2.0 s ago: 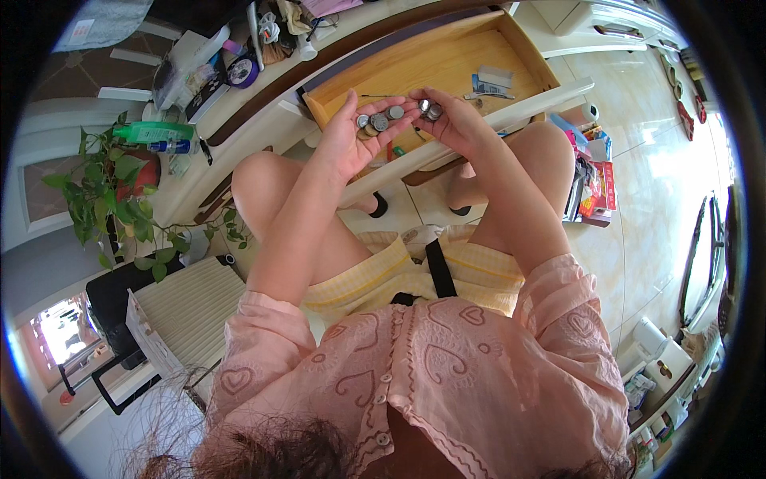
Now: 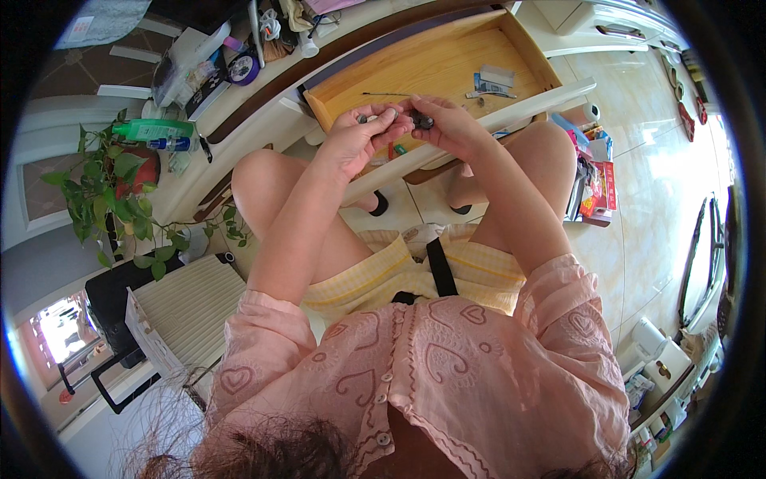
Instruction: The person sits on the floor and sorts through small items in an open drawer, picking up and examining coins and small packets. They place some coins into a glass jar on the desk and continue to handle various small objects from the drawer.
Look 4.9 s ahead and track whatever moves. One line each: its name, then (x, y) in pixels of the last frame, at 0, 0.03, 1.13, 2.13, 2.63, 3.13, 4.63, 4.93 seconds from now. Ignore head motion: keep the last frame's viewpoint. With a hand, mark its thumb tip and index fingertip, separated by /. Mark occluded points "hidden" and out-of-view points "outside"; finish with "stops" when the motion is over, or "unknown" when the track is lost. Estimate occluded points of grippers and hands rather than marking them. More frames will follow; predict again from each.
handful of mixed gold and silver coins: (369, 120) (369, 120) (386, 122) (384, 128) (385, 119) (369, 120) (376, 116) (380, 117)
bunch of silver coins: (421, 121) (421, 121) (431, 113) (431, 108) (431, 101) (419, 126) (439, 109) (438, 106)
left hand: (391, 111)/(397, 111) (392, 111)/(397, 111) (392, 110)/(406, 105) (381, 102)/(402, 110) (395, 112)/(407, 107) (394, 111)/(397, 111) (348, 84)/(401, 96) (353, 86)/(406, 99)
right hand: (416, 96)/(400, 107) (415, 96)/(399, 108) (423, 89)/(408, 97) (405, 114)/(406, 111) (434, 80)/(419, 84) (410, 94)/(397, 115) (433, 84)/(421, 92) (427, 87)/(420, 95)

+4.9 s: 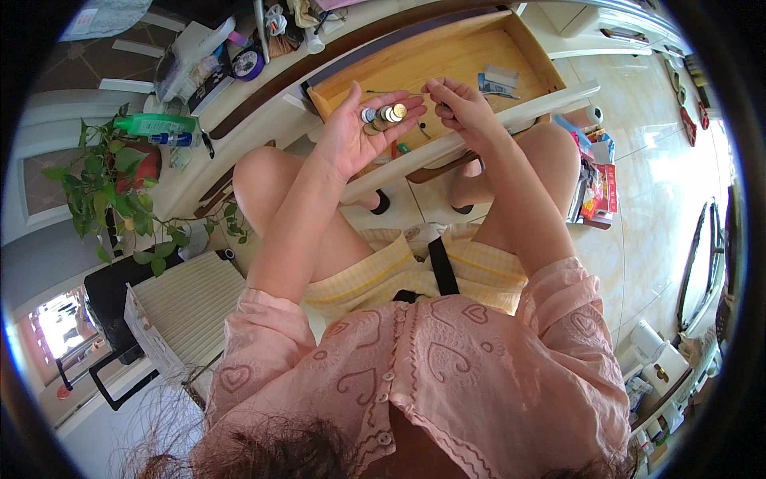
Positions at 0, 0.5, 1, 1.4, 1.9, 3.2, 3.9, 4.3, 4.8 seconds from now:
bunch of silver coins: (441, 105) (440, 99) (433, 104) (454, 91) (445, 96) hidden (437, 103) (461, 88) hidden
left hand: (356, 84)/(409, 99) (356, 84)/(412, 101) (346, 81)/(408, 98) (347, 79)/(409, 92) (346, 80)/(408, 94) (346, 80)/(416, 86) stops
right hand: (430, 86)/(423, 95) (412, 106)/(413, 99) (406, 116)/(413, 106) (449, 74)/(445, 82) (414, 95)/(414, 91) (384, 124)/(383, 113) (414, 109)/(419, 96) (454, 66)/(449, 77) (419, 88)/(422, 86)

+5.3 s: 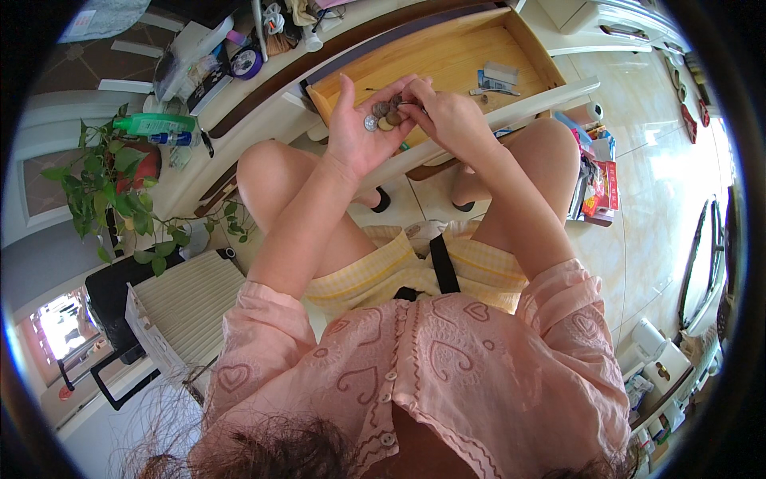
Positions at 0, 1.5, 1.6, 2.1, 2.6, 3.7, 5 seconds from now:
left hand: (341, 75)/(415, 79) (343, 73)/(418, 78) (342, 74)/(417, 80) (345, 75)/(419, 83) (343, 74)/(420, 78) (325, 76)/(402, 70) (327, 75)/(402, 71)
right hand: (409, 107)/(418, 92) (455, 61)/(446, 85) (432, 72)/(429, 94) (400, 113)/(406, 94) (457, 57)/(446, 70) (408, 127)/(390, 108) (434, 100)/(415, 85)

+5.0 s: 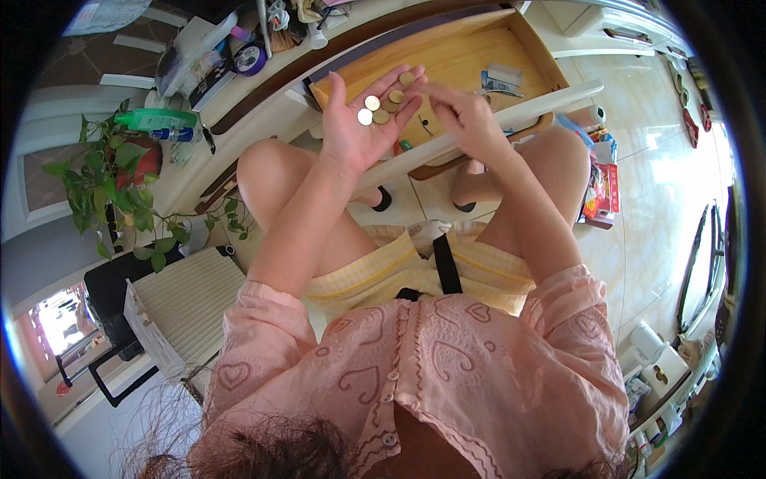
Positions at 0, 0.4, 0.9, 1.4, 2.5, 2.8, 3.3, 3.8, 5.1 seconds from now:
handful of mixed gold and silver coins: (382, 107) (378, 108) (386, 115) (392, 118) (399, 92) (360, 89) (289, 117) (297, 112) (288, 109)
bunch of silver coins: hidden hidden hidden hidden (461, 80) (404, 70) (311, 102) (313, 112) hidden
left hand: (331, 73)/(407, 70) (328, 75)/(406, 71) (338, 73)/(420, 76) (348, 74)/(424, 80) (345, 72)/(409, 60) (309, 84)/(356, 53) (253, 121)/(279, 79) (261, 115)/(286, 75) (265, 108)/(277, 87)
right hand: (438, 100)/(419, 84) (425, 127)/(396, 113) (405, 119)/(391, 102) (405, 107)/(402, 99) (483, 52)/(441, 42) (426, 34)/(383, 30) (330, 55)/(291, 62) (325, 55)/(281, 62) (359, 55)/(323, 57)

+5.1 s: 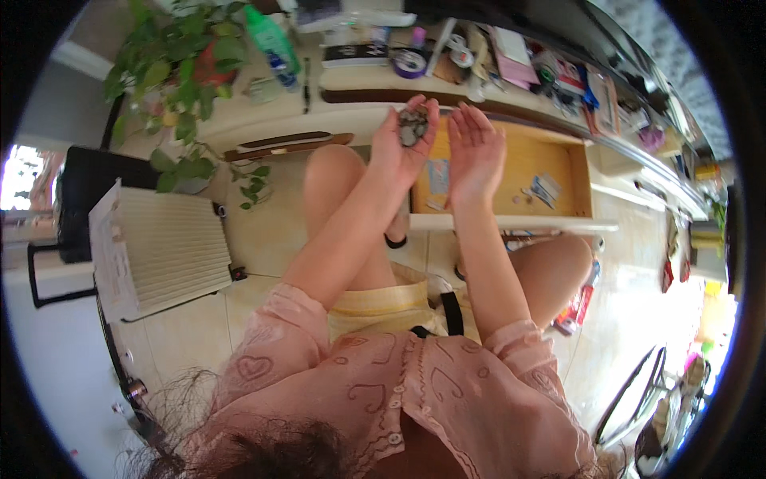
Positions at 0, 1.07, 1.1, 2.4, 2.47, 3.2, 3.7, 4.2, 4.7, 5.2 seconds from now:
handful of mixed gold and silver coins: (413, 125) (266, 100) (265, 99) hidden hidden (269, 84) (271, 84) (258, 86) (265, 81) (257, 85)
left hand: (391, 109)/(420, 102) (256, 86)/(268, 88) (257, 86)/(267, 86) (272, 81)/(271, 76) (272, 81)/(270, 76) (282, 81)/(271, 77) (277, 79)/(266, 63) (237, 79)/(240, 77) (243, 73)/(245, 78) (225, 82)/(235, 78)
right hand: (502, 129)/(472, 109) (449, 147)/(428, 148) (449, 147)/(428, 148) (303, 103)/(288, 114) (304, 103)/(288, 114) (308, 100)/(290, 113) (306, 104)/(290, 114) stops

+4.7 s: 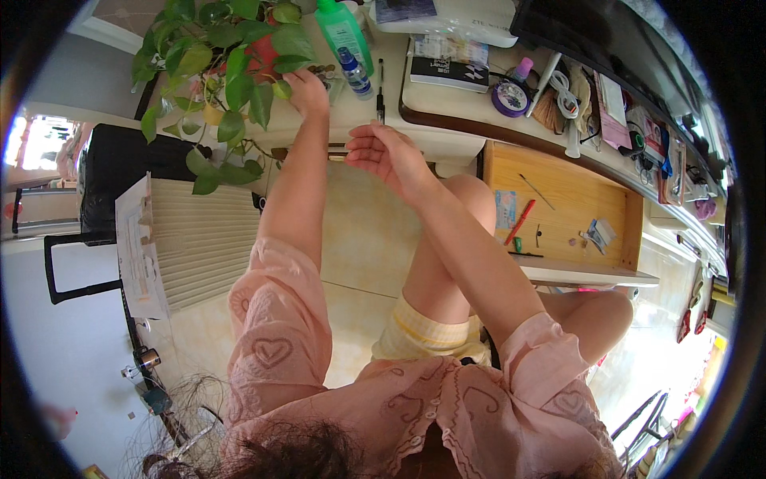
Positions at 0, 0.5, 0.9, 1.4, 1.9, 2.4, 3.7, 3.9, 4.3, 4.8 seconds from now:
left hand: (296, 66)/(297, 70) (274, 74)/(285, 69) (279, 72)/(289, 69) (300, 104)/(297, 97) (316, 105)/(307, 99) (315, 103)/(302, 99) (485, 136)/(482, 132) (562, 206)/(561, 199) (532, 237)/(531, 236) (513, 264)/(512, 264)
right hand: (376, 122)/(356, 135) (376, 124)/(354, 133) (379, 125)/(358, 136) (380, 125)/(359, 135) (382, 126)/(362, 136) (378, 127)/(359, 137) (544, 153)/(523, 146) (574, 197)/(560, 192) (601, 219)/(595, 216) (564, 262)/(562, 259)

